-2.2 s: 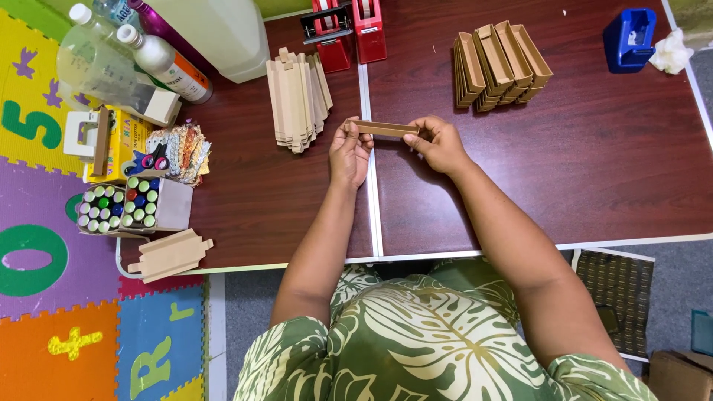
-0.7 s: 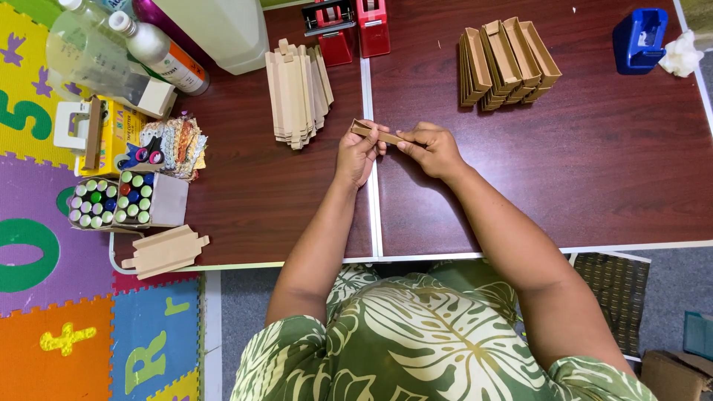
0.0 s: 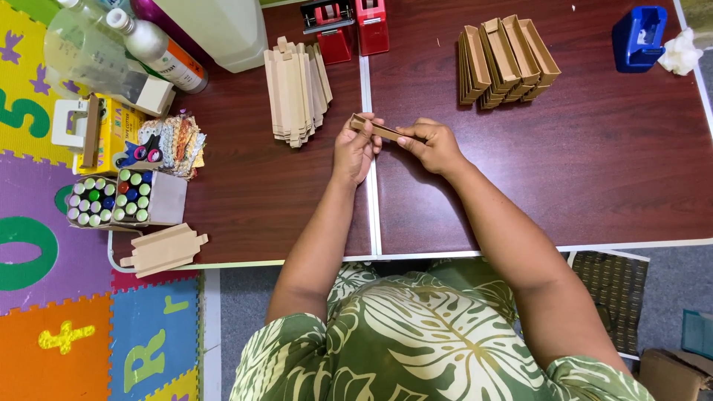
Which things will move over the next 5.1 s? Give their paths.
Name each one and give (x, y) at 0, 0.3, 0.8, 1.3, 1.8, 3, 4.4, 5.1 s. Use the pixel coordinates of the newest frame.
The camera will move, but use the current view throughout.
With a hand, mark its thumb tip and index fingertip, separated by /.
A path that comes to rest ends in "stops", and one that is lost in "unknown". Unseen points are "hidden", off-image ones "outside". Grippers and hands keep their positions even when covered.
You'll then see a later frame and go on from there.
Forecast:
left hand: (369, 120)/(370, 115) (356, 117)/(361, 117) (364, 119)/(368, 118) (385, 127)/(386, 123) (377, 122)/(378, 121) (364, 117)/(368, 118) (388, 128)/(386, 126) (368, 117)/(368, 117)

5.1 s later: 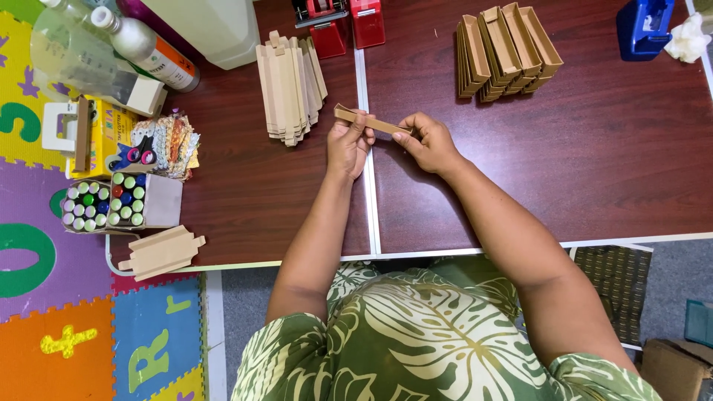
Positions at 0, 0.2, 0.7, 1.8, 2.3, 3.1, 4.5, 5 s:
narrow brown cardboard tray: (372, 123) (373, 122) (377, 122) (386, 112) (391, 112) (378, 119) (367, 122) (383, 116)
left hand: (362, 113)/(363, 112) (355, 111)/(357, 109) (347, 108)/(344, 101) (348, 111)/(348, 97) (357, 116)/(351, 102) (345, 116)/(341, 104) (347, 109)/(336, 94) (349, 109)/(350, 98)
right hand: (395, 134)/(398, 128) (395, 135)/(399, 128) (399, 130)/(400, 124) (420, 107)/(415, 99) (427, 109)/(423, 93) (411, 122)/(407, 109) (395, 139)/(394, 128) (414, 121)/(409, 117)

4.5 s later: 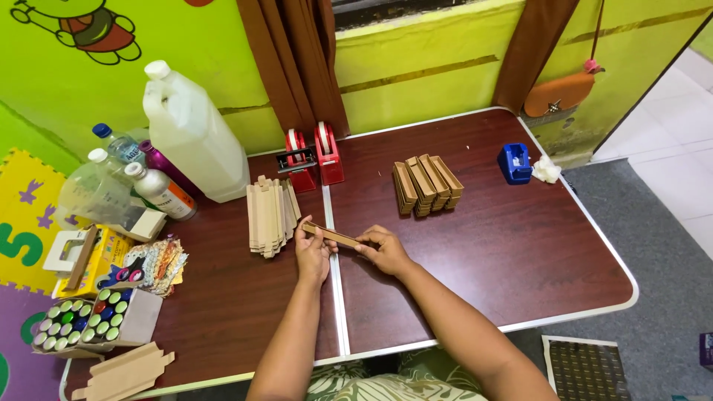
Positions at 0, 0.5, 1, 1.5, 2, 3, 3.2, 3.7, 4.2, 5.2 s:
narrow brown cardboard tray: (333, 236) (346, 231) (354, 240) (350, 241) (350, 243) (345, 244) (342, 241) (334, 235) (335, 236) (350, 229)
left hand: (317, 227)/(308, 217) (319, 228)/(320, 220) (342, 235)/(333, 232) (349, 240)/(339, 234) (349, 239)/(341, 235) (352, 238)/(349, 238) (350, 237)/(349, 237) (332, 229)/(330, 232) (334, 229)/(335, 230) (326, 229)/(327, 227)
right hand: (356, 248)/(355, 239) (370, 233)/(366, 230) (364, 246)/(366, 235) (360, 250)/(363, 244) (358, 251)/(361, 247) (353, 255)/(354, 250) (355, 251)/(353, 247) (356, 246)/(356, 240) (353, 259)/(357, 258) (372, 228)/(367, 223)

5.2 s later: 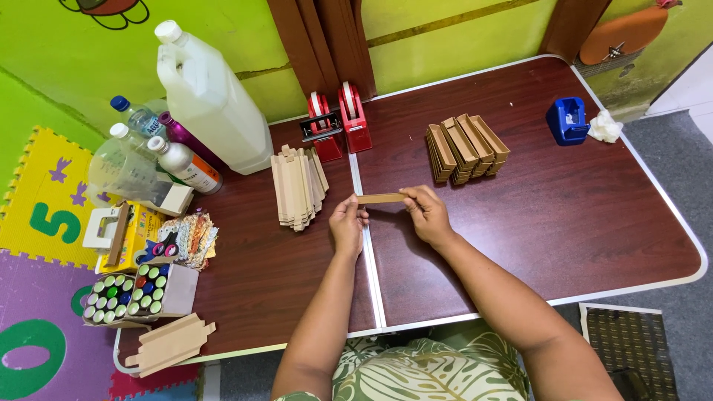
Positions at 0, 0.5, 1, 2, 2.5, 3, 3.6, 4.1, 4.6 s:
right hand: (406, 197)/(400, 192) (409, 196)/(400, 189) (393, 217)/(381, 212) (392, 218)/(381, 212) (397, 212)/(387, 207) (397, 209)/(388, 204) (400, 203)/(392, 198) (413, 193)/(406, 187) (414, 193)/(409, 186)

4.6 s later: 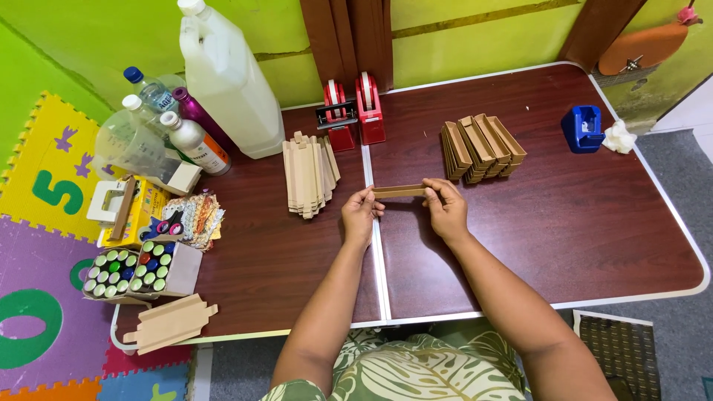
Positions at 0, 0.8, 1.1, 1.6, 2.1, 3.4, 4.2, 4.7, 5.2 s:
narrow brown cardboard tray: (399, 190) (399, 187) (400, 187) (401, 189) (402, 191) (397, 186) (464, 137) stops
right hand: (428, 188)/(423, 180) (427, 188)/(425, 177) (428, 187)/(426, 177) (428, 187)/(426, 177) (428, 187)/(427, 177) (425, 188)/(427, 180) (471, 157)/(475, 157) (474, 154)/(478, 154) (474, 151)/(479, 150)

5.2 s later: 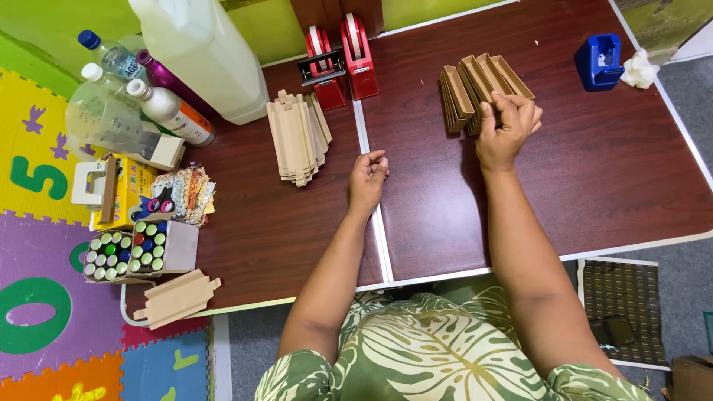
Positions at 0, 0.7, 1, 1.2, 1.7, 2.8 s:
left hand: (384, 161)/(383, 152) (386, 162)/(385, 152) (385, 162)/(385, 153) (386, 160)/(384, 151) (338, 158)/(338, 151) (319, 161)/(308, 160)
right hand: (484, 100)/(490, 97) (404, 158)/(403, 154) (396, 184)/(394, 167) (397, 184)/(396, 168) (404, 186)/(401, 170) (406, 186)/(403, 171)

